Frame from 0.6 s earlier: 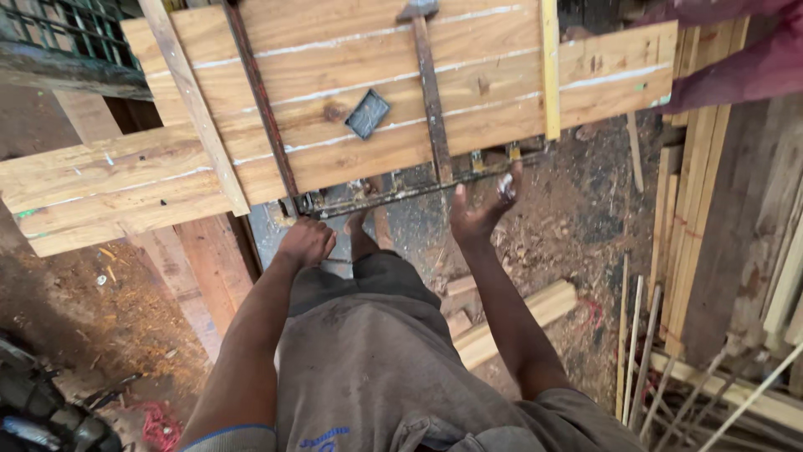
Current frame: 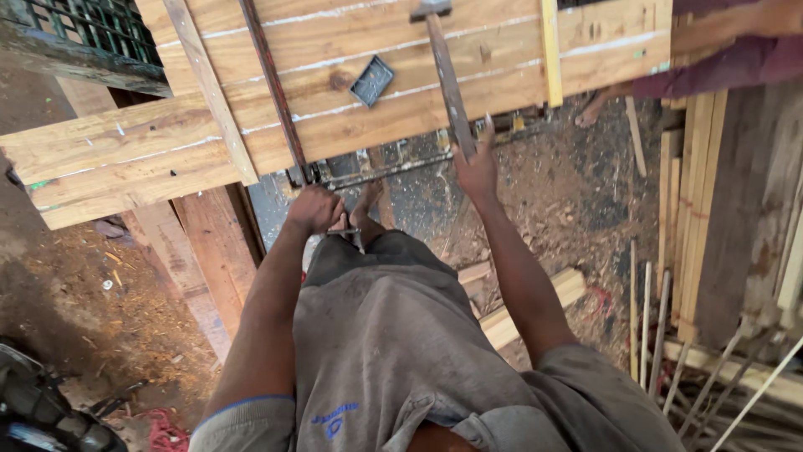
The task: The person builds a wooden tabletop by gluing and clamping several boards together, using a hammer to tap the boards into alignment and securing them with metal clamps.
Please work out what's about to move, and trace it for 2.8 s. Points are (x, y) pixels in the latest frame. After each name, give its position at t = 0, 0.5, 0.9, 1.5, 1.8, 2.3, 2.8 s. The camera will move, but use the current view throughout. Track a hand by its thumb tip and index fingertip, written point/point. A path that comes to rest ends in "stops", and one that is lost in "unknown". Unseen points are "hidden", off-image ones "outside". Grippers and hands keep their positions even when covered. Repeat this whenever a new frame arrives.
hammer with long dark handle: (448, 78) (474, 297) (474, 301) (436, 219) (455, 184) (455, 184) hidden
small dark tray of nails: (371, 80) (382, 85) (407, 105) (396, 237) (413, 199) (375, 204) hidden
left hand: (344, 203)/(331, 209) (389, 119)/(353, 77) (400, 132)/(376, 103) (390, 260)/(368, 243) (406, 220)/(389, 205) (377, 210)/(358, 204) (367, 212)/(349, 210)
right hand: (456, 148)/(494, 118) (468, 326)/(500, 314) (468, 322)/(501, 306) (425, 249)/(441, 240) (416, 277)/(422, 271) (429, 285)/(434, 274) (413, 289)/(416, 275)

